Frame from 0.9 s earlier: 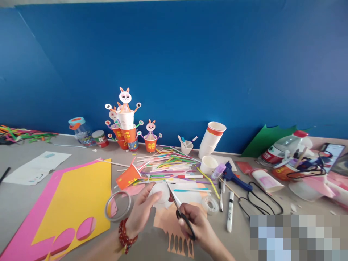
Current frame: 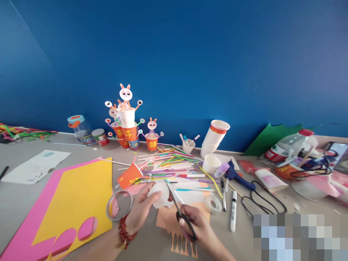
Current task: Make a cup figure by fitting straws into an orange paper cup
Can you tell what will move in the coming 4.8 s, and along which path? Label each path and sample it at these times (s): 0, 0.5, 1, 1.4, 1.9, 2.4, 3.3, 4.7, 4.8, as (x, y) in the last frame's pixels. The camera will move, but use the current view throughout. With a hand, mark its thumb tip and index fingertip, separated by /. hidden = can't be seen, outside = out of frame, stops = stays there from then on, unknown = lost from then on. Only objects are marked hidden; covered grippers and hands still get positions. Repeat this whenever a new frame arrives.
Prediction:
black-handled scissors: (179, 212) (179, 213) (180, 213) (180, 213) (180, 213) (181, 213) (181, 213) (190, 200) (185, 205)
white paper circle cutout: (160, 194) (158, 192) (160, 194) (160, 193) (159, 193) (158, 193) (157, 193) (171, 206) (165, 194)
left hand: (161, 191)/(166, 189) (159, 189)/(160, 185) (162, 192)/(165, 190) (161, 192)/(164, 189) (160, 191)/(162, 191) (159, 190)/(160, 193) (157, 189)/(158, 191) (174, 206)/(174, 201) (167, 195)/(168, 188)
right hand: (179, 219)/(184, 224) (177, 219)/(184, 223) (178, 220)/(184, 224) (179, 220)/(185, 224) (180, 221)/(185, 224) (179, 220)/(186, 224) (180, 220)/(189, 224) (180, 211)/(184, 206) (180, 210)/(181, 214)

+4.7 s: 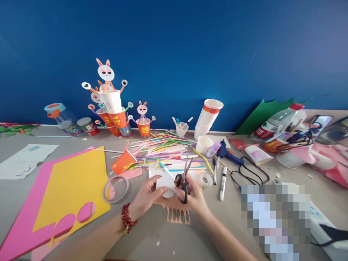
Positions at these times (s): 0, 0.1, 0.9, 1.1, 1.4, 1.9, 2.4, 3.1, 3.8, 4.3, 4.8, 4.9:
black-handled scissors: (184, 179) (178, 183) (172, 190) stops
white paper circle cutout: (166, 186) (159, 176) (157, 176) (157, 175) (157, 175) (156, 175) (155, 175) (154, 175) (153, 175) (152, 175) (156, 178) (156, 177)
left hand: (168, 186)/(169, 181) (161, 177)/(162, 170) (158, 176)/(160, 173) (158, 176)/(159, 173) (159, 176)/(159, 174) (158, 176)/(160, 172) (157, 175)/(159, 171) (155, 174)/(158, 170) (154, 173)/(156, 167) (153, 171)/(155, 166) (156, 176)/(159, 172) (156, 176)/(159, 172)
right hand: (173, 189)/(178, 185) (173, 188)/(175, 191) (170, 196)/(174, 201) (170, 196)/(174, 201) (171, 196)/(174, 202) (171, 196)/(176, 202) (171, 195)/(177, 201) (171, 196)/(178, 202) stops

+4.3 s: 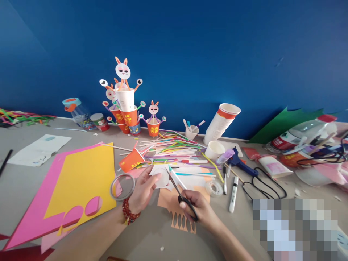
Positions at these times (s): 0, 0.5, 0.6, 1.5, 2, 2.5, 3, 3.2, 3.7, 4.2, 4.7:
left hand: (161, 173)/(163, 168) (164, 178)/(166, 174) (164, 178)/(166, 174) (163, 176)/(165, 172) (162, 175)/(165, 172) (161, 174)/(161, 174) (166, 179)/(168, 180) (166, 178)/(166, 181) (164, 177)/(164, 180) stops

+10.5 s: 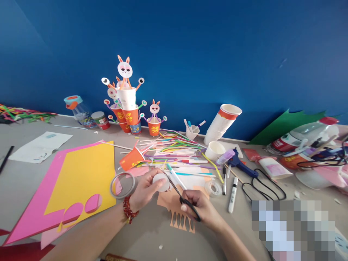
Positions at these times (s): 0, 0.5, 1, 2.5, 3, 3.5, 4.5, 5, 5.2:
black-handled scissors: (181, 197) (181, 197) (181, 197) (181, 198) (182, 198) (192, 186) (179, 198) (181, 203) (180, 202)
white paper circle cutout: (161, 183) (161, 183) (162, 184) (161, 184) (161, 184) (165, 182) (164, 185) (165, 190) (165, 190)
left hand: (166, 178)/(166, 184) (167, 179)/(167, 185) (167, 180)/(167, 187) (168, 181)/(169, 187) (167, 182)/(169, 187) (166, 176)/(171, 186) (169, 185)/(168, 183) (169, 190)/(169, 187) (169, 190)/(169, 187)
right hand: (180, 206)/(190, 208) (180, 207)/(187, 208) (181, 206)/(187, 209) (180, 207)/(187, 209) (180, 207)/(189, 209) (185, 188)/(194, 190) (177, 204)/(181, 208) (178, 210)/(183, 212) (179, 210)/(184, 212)

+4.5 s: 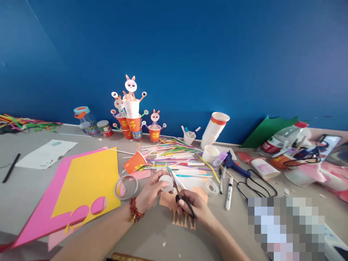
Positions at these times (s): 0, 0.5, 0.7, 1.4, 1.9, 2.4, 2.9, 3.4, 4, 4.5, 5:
black-handled scissors: (180, 195) (181, 200) (181, 199) (181, 199) (181, 199) (181, 199) (181, 199) (183, 199) (202, 200) (206, 205) (205, 208)
white paper circle cutout: (166, 183) (167, 188) (167, 188) (168, 187) (168, 187) (168, 187) (167, 187) (166, 186) (164, 180) (167, 179) (161, 170)
left hand: (170, 182)/(170, 181) (171, 188)/(170, 186) (170, 188)/(170, 185) (171, 187)/(169, 185) (171, 186)/(169, 185) (170, 186)/(169, 185) (170, 186)/(169, 185) (170, 186)/(170, 184) (168, 177)/(167, 177) (168, 175)/(166, 178) (160, 167)/(158, 168)
right hand: (178, 199)/(182, 205) (179, 205)/(184, 209) (180, 205)/(185, 209) (180, 205)/(184, 209) (180, 204)/(184, 210) (180, 203)/(184, 211) (180, 204)/(185, 211) (180, 205)/(188, 211) (200, 205)/(208, 206) (211, 212)/(215, 212) (184, 204)/(185, 196)

